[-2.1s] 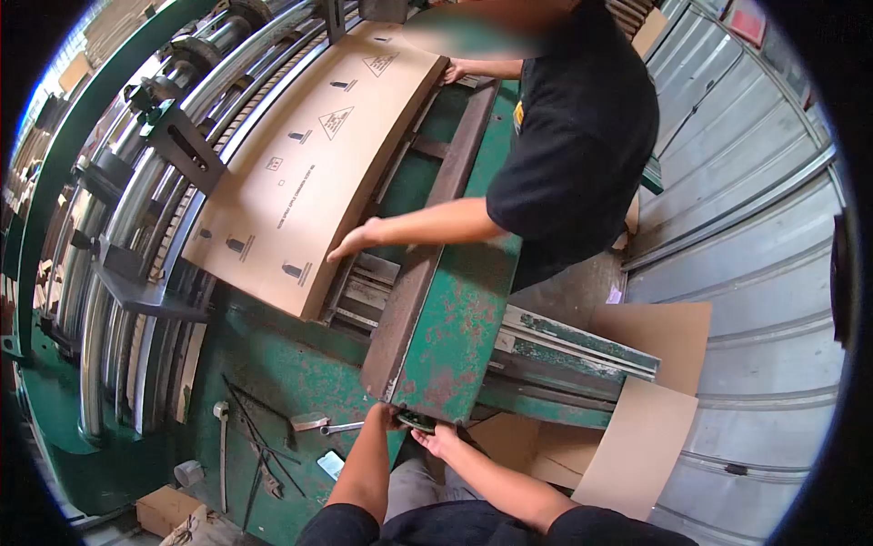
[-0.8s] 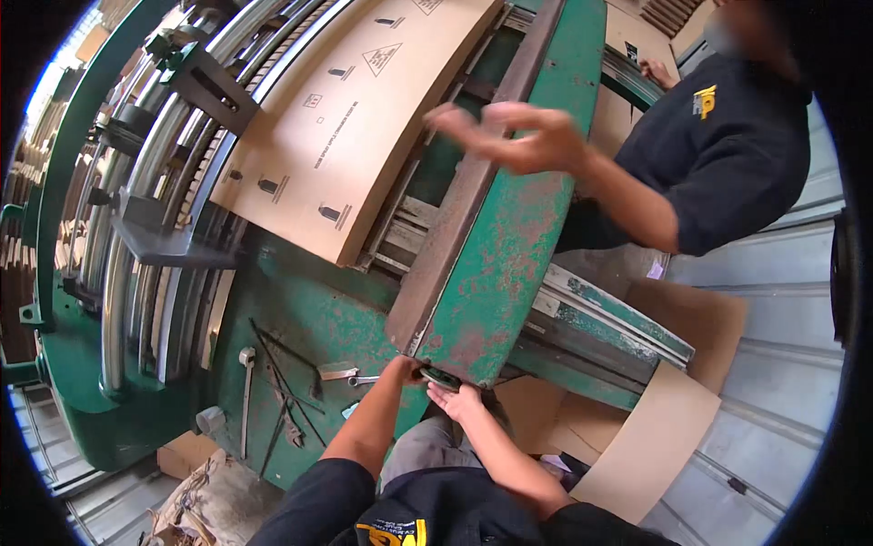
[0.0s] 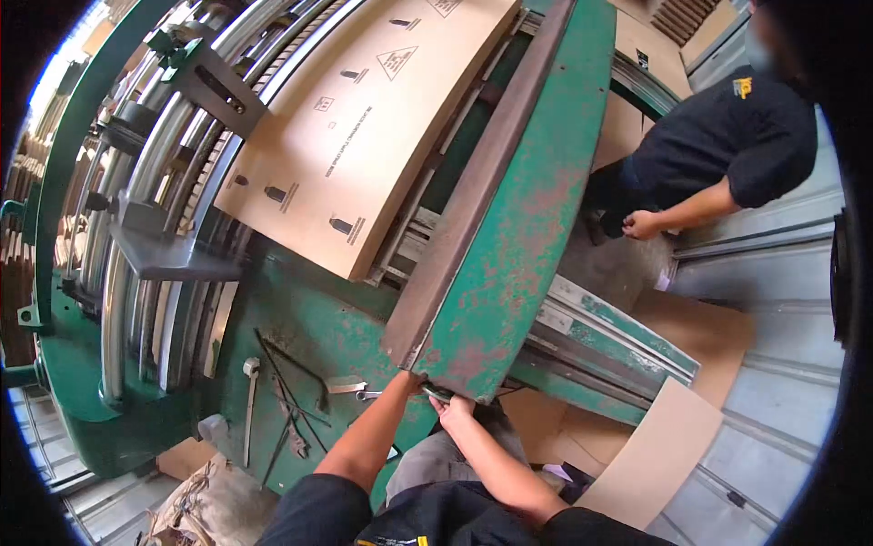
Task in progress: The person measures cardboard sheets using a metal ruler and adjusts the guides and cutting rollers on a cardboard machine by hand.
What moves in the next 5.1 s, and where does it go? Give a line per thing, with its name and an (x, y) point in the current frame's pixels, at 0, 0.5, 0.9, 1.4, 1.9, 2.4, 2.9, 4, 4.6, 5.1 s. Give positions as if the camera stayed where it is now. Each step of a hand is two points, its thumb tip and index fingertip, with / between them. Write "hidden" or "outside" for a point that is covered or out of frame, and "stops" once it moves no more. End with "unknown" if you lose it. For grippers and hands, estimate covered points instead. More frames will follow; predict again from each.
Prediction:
small green handwheel: (435, 392) (421, 388) (417, 389) (413, 386) (413, 382) (406, 376) (411, 371) (415, 373) (413, 376) (405, 373)
long green back guide bar with rusty edge: (516, 205) (499, 195) (489, 183) (480, 174) (488, 176) (481, 177) (490, 210) (492, 206) (487, 176) (480, 175)
left hand: (426, 361)/(429, 364) (412, 367)/(418, 371) (397, 361)/(400, 363) (393, 359)/(394, 360) (395, 350)/(395, 351) (389, 346)/(397, 357) (363, 348)/(365, 359) (407, 355)/(402, 350) (400, 347)/(399, 350) (362, 349)/(369, 354)
right hand: (460, 379)/(447, 378) (446, 380)/(433, 378) (437, 376)/(426, 374) (432, 373)/(424, 372) (427, 371)/(420, 372) (430, 374)/(417, 383) (440, 378)/(426, 391) (431, 368)/(429, 373) (424, 366)/(420, 368) (453, 374)/(444, 382)

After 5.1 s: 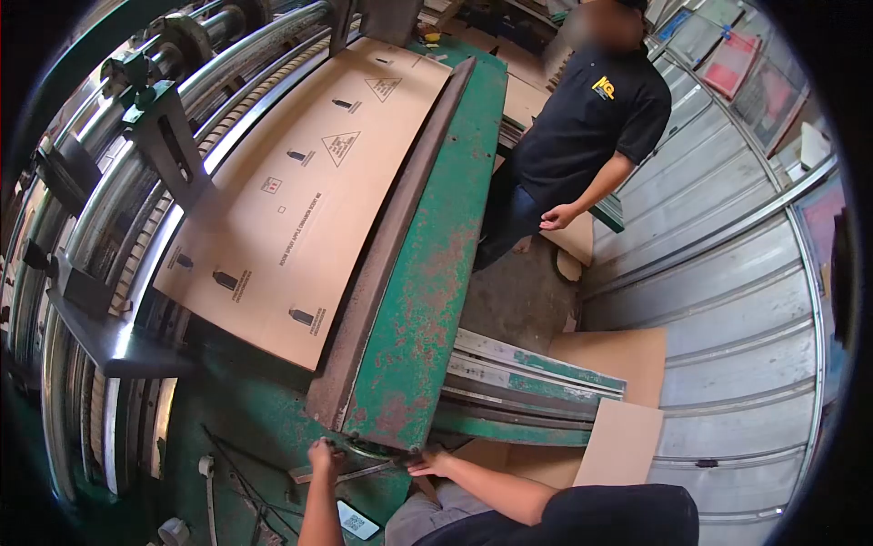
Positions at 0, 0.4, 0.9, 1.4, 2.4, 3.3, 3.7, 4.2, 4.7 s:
long green back guide bar with rusty edge: (416, 259) (416, 259) (425, 278) (422, 281) (422, 277) (424, 285) (422, 287) (424, 284) (412, 291)
left hand: (321, 436)/(328, 439) (311, 418)/(317, 417) (368, 429)/(353, 437) (353, 430)/(351, 431) (306, 412)/(312, 417) (359, 436)/(357, 438) (358, 436)/(357, 436) (362, 440)/(358, 437) (266, 347)/(285, 350)
right hand: (417, 442)/(409, 451) (471, 372)/(464, 371) (385, 438)/(375, 446) (385, 434)/(380, 436) (420, 438)/(414, 446) (390, 439)/(380, 445) (385, 434)/(377, 443) (391, 435)/(384, 442) (464, 339)/(470, 331)

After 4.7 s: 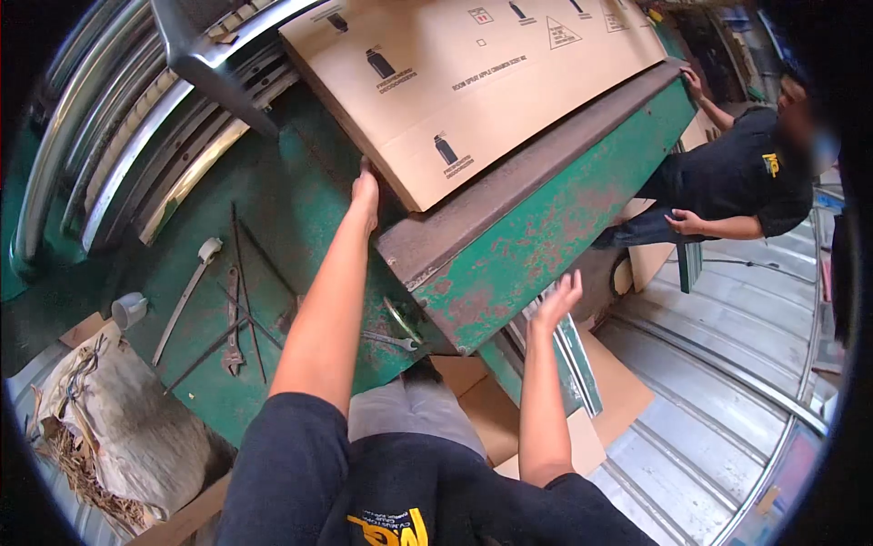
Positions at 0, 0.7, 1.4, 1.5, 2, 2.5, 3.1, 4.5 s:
long green back guide bar with rusty edge: (548, 205) (547, 202) (556, 198) (557, 197) (547, 204) (552, 191) (552, 191) (571, 172)
left hand: (365, 159)/(378, 174) (357, 144)/(373, 152) (358, 147)/(380, 153) (358, 148)/(381, 150) (342, 203)/(343, 210) (357, 260)/(358, 268) (362, 266)/(349, 261) (368, 276)/(361, 269)
right hand: (566, 282)/(569, 277) (561, 256)/(582, 260) unknown

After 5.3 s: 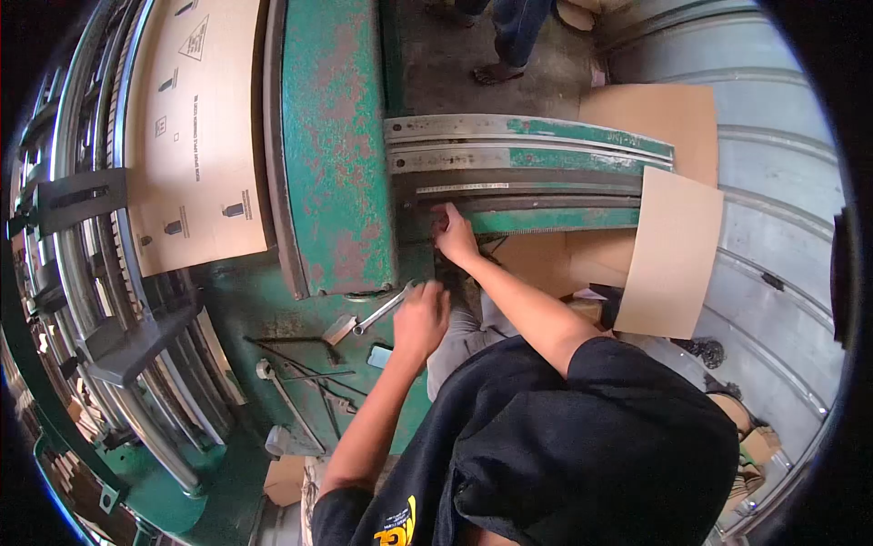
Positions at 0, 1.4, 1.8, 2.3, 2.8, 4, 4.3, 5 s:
left hand: (442, 295)/(434, 292) (414, 195)/(411, 199) (426, 214)/(419, 201) (431, 222)/(420, 204) (454, 206)/(442, 194) (441, 240)/(434, 242) (454, 310)/(448, 306) (451, 383)/(441, 378)
right hand: (437, 225)/(437, 214) (429, 207)/(420, 210) (429, 203)/(424, 211) (428, 207)/(427, 214) (437, 203)/(425, 203) (446, 216)/(438, 215) (532, 222)/(535, 230) (479, 256)/(479, 258)

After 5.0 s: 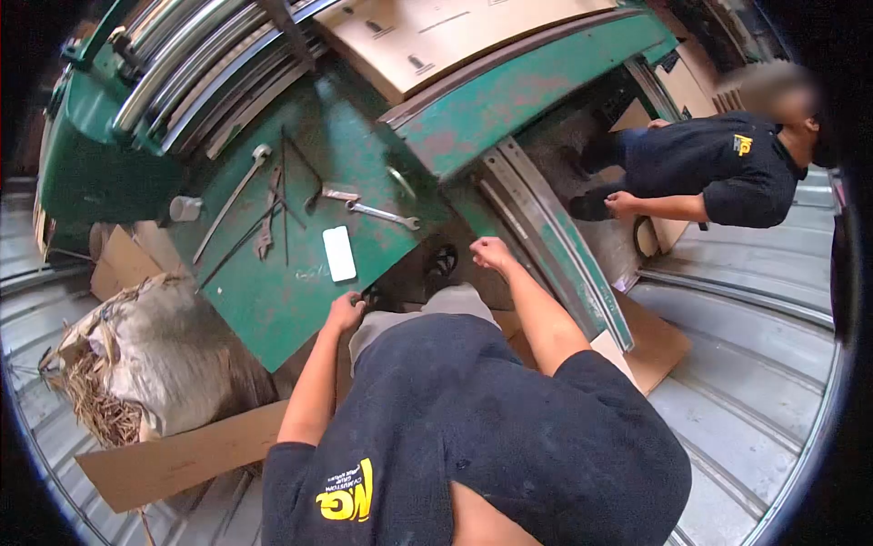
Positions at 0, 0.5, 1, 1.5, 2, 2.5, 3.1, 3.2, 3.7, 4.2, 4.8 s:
silver combination wrench: (383, 214) (373, 217) (457, 244) (501, 184) (480, 197) (495, 189) (491, 193) (484, 197) (509, 170) (503, 95) (521, 74)
left hand: (361, 304)/(356, 297) (282, 419)/(280, 417) (293, 343)/(292, 336) (323, 311)/(322, 304) (332, 314)/(329, 309) (335, 294)/(332, 287) (318, 329)/(315, 323) (320, 326)/(318, 318) (325, 296)/(323, 289) (333, 326)/(330, 322) (334, 343)/(335, 340)
right hand: (475, 246)/(472, 249) (397, 229)/(395, 220) (462, 258)/(470, 273) (507, 194)/(519, 198) (483, 212)/(484, 231) (497, 201)/(506, 221) (493, 202)/(497, 224) (486, 205)/(484, 226) (504, 191)/(500, 201) (493, 115)/(503, 108) (378, 220)/(376, 199)

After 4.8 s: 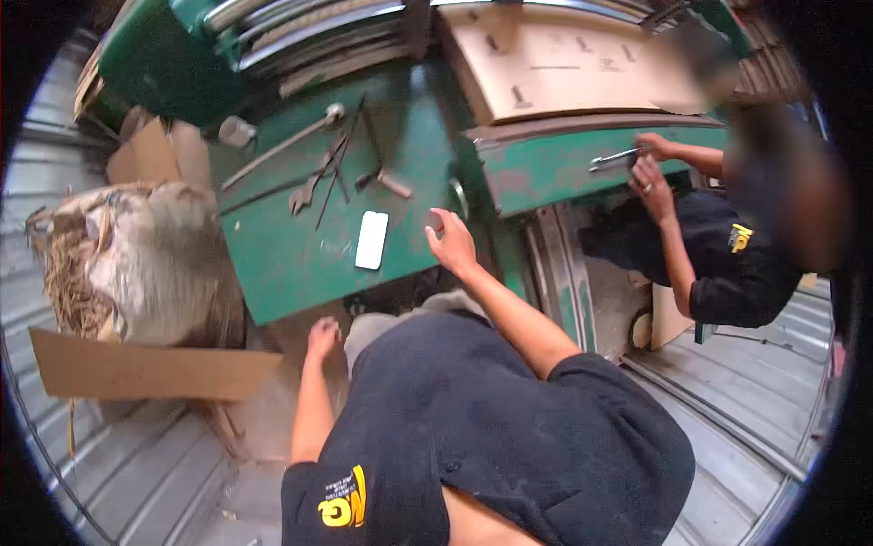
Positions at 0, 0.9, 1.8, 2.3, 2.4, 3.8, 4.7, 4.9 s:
grey metal side guide with knob: (416, 27) (416, 27) (416, 27) (416, 27) (416, 27) (416, 27) outside outside
left hand: (335, 324)/(336, 321) (215, 406)/(216, 407) (285, 217)/(288, 206) outside outside outside outside outside
right hand: (435, 230)/(442, 210) (347, 260)/(378, 249) (506, 172)/(538, 162) (538, 169)/(559, 167) (536, 166)/(555, 163) (515, 73)/(530, 67) outside outside

